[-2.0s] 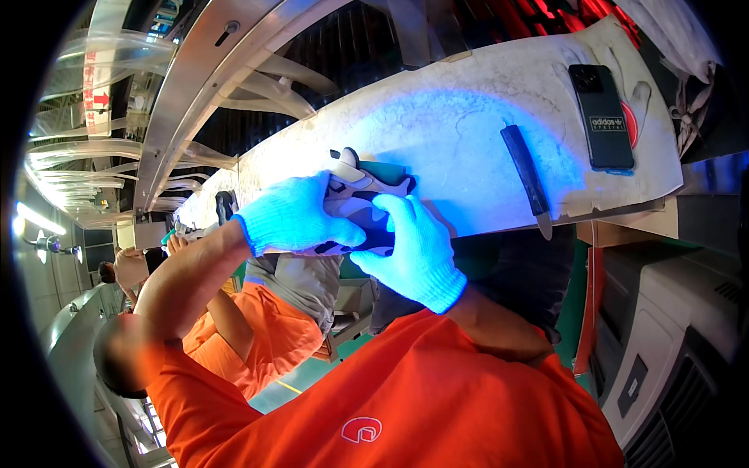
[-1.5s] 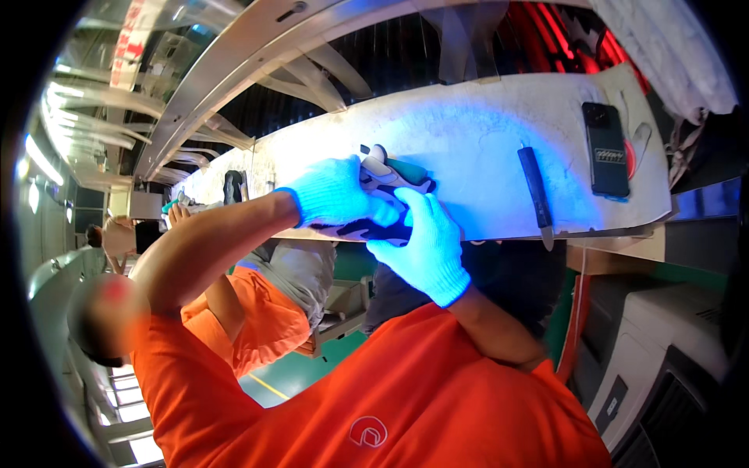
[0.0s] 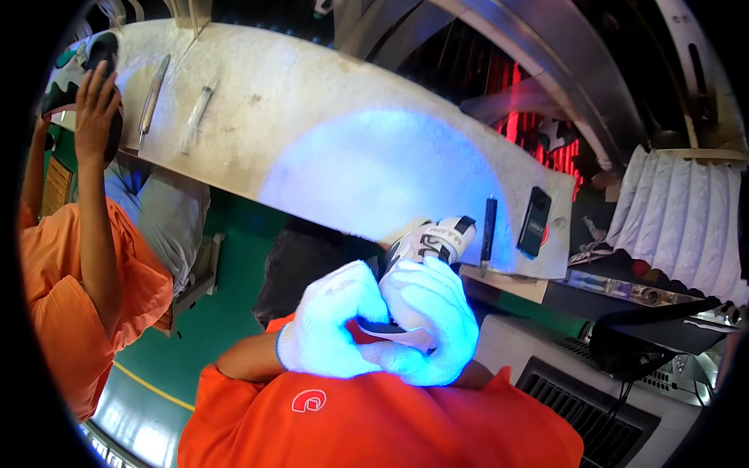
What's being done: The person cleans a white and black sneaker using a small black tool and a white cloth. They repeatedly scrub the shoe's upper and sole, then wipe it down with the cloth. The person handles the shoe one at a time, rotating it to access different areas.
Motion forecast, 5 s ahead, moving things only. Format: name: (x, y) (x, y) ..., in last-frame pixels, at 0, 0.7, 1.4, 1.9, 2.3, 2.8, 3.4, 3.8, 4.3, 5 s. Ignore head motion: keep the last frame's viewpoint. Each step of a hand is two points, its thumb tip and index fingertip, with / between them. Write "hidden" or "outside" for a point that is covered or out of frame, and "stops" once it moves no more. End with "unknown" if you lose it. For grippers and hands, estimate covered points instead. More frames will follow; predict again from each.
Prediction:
white and black sneaker with teal last: (412, 271) (428, 277) (449, 282) (443, 279) (444, 283) (469, 271) (441, 224) stops
left hand: (402, 351)/(375, 320) (408, 357)/(424, 345) (443, 359)/(475, 315) (440, 350)/(468, 301) (427, 330)/(414, 295) (461, 332)/(463, 292) (445, 278)/(453, 245) (412, 265)/(428, 232) (404, 256)/(416, 230) (416, 260)/(426, 239)
right hand: (375, 352)/(408, 287) (402, 379)/(436, 299) (428, 373)/(458, 323) (423, 357)/(467, 323) (437, 343)/(481, 301) (464, 342)/(492, 321) (442, 283)/(461, 239) (432, 271)/(458, 234) (433, 273)/(459, 233) (438, 275)/(456, 258)

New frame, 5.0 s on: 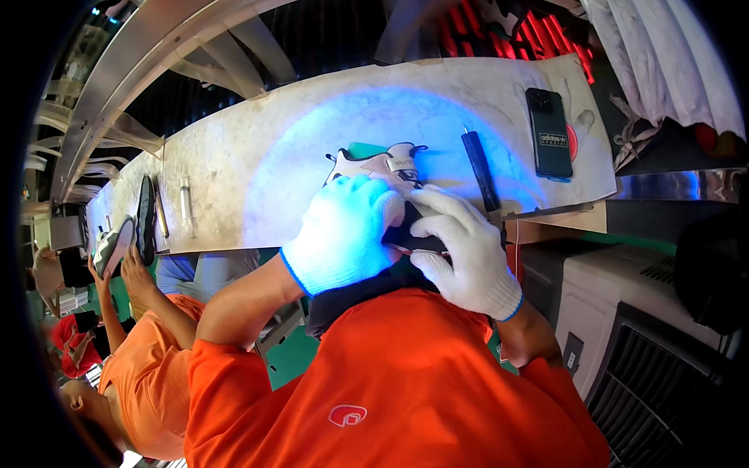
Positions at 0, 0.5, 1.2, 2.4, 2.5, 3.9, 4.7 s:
white and black sneaker with teal last: (398, 201) (403, 200) (398, 179) (391, 159) (394, 161) (398, 230) (462, 241)
left hand: (389, 247)/(387, 221) (398, 243)/(391, 203) (404, 237)/(407, 200) (345, 231)/(340, 153) (349, 229)/(340, 152) (360, 274)/(355, 188) (413, 264)/(407, 208)
right hand: (418, 255)/(422, 231) (418, 251)/(429, 195) (412, 236)/(427, 180) (414, 134)/(408, 104) (431, 129)/(425, 96) (407, 328)/(422, 172) (552, 276)/(459, 165)

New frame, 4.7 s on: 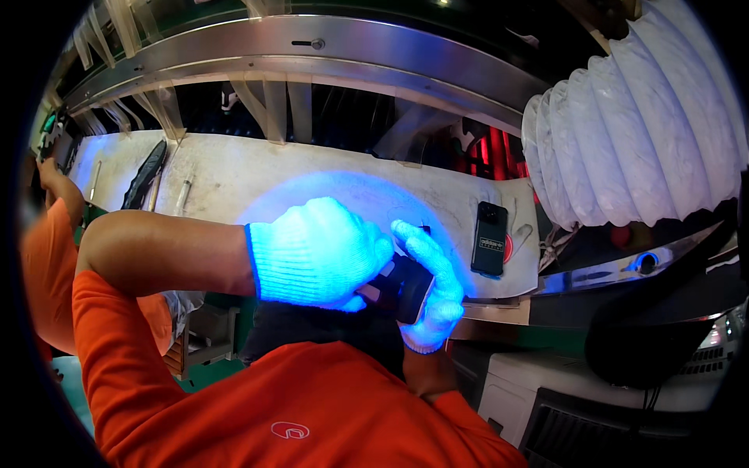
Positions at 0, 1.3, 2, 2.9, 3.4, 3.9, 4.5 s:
white and black sneaker with teal last: (398, 287) (370, 264) (376, 267) (418, 277) (422, 301) (333, 248) (296, 247)
black-handled scraper tool: (426, 234) (426, 234) (426, 234) (426, 234) (426, 234) (426, 234) (410, 237)
left hand: (358, 300)/(365, 258) (333, 288)/(343, 227) (335, 291)/(354, 228) (373, 293)/(388, 263) (377, 300)/(394, 282) (321, 309)/(325, 206) (274, 298)/(264, 203)
right hand: (457, 315)/(408, 236) (371, 330)/(395, 209) (370, 301)/(404, 243) (420, 276)/(434, 228) (441, 291)/(426, 249) (326, 346)/(386, 259) (403, 241)/(428, 223)

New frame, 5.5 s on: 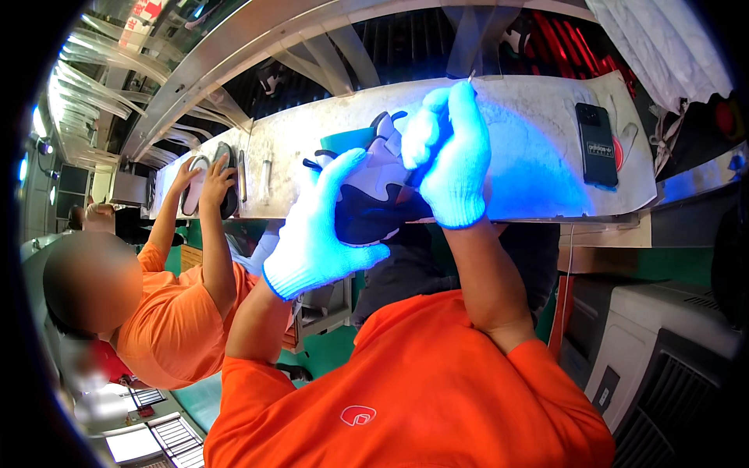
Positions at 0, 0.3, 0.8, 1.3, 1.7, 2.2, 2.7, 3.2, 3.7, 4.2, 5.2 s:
white and black sneaker with teal last: (377, 185) (376, 183) (372, 184) (369, 188) (366, 182) (367, 172) (365, 187) (369, 193) (404, 171) (410, 173) (421, 170)
black-handled scraper tool: (438, 143) (437, 145) (432, 146) (420, 153) (425, 146) (422, 137) (413, 138) (412, 143) (438, 139) (437, 146) (492, 132)
left hand: (380, 250)/(353, 153) (380, 246)/(357, 150) (379, 246)/(359, 148) (380, 253)/(352, 154) (381, 244)/(358, 139) (382, 237)/(374, 134) (375, 246)/(348, 166) (383, 247)/(349, 179) (405, 223)/(386, 159) (402, 207)/(390, 162) (413, 201)/(382, 142)
right hand: (468, 86)/(433, 107) (474, 89)/(438, 109) (482, 97)/(444, 109) (469, 98)/(426, 118) (482, 100)/(444, 109) (487, 91)/(447, 103) (450, 94)/(416, 114) (448, 99)/(415, 123) (467, 91)/(439, 107) (472, 96)/(442, 113) (473, 129)/(462, 109)

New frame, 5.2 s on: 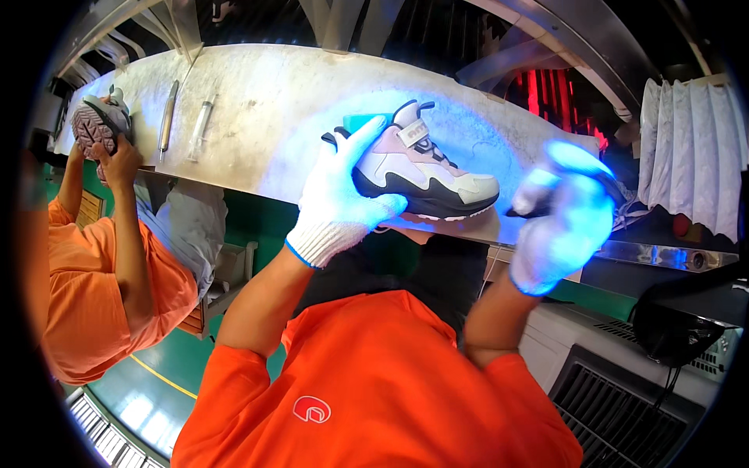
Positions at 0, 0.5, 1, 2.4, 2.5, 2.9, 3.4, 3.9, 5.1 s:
white and black sneaker with teal last: (412, 173) (396, 169) (414, 157) (427, 178) (427, 179) (432, 173) (423, 169) (418, 172) (409, 192)
black-handled scraper tool: (559, 195) (445, 214) (512, 198) (482, 183) (482, 185) (497, 161) (499, 172) (494, 175) (523, 196)
left hand: (394, 204)/(374, 126) (400, 216)/(375, 140) (379, 165)/(382, 111) (399, 211)/(443, 125) (397, 208)/(444, 125) (405, 214)/(450, 130) (416, 208)/(447, 131) (415, 219)/(457, 149) (410, 233)/(450, 191)
right hand: (540, 182)/(528, 153) (415, 215)/(439, 167) (512, 156)/(505, 144) (451, 147)/(444, 151) (452, 146)/(444, 150) (538, 120)/(511, 121) (549, 158)/(517, 154) (548, 152)/(520, 152) (409, 239)/(428, 196)

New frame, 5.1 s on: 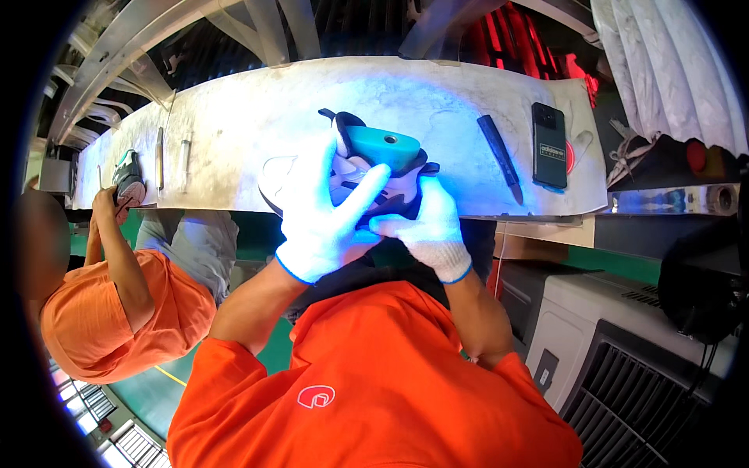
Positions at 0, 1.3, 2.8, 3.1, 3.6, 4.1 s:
white and black sneaker with teal last: (360, 178) (333, 199) (351, 163) (351, 161) (345, 155) (362, 148)
left hand: (372, 219)/(389, 168) (357, 232)/(322, 193) (383, 203)/(359, 132) (389, 193)/(372, 130) (256, 203)/(228, 157) (348, 195)/(330, 112)
right hand: (373, 225)/(390, 178) (364, 262)/(359, 190) (371, 215)/(397, 159) (377, 196)/(398, 151) (386, 173)/(398, 140) (383, 179)/(401, 141)

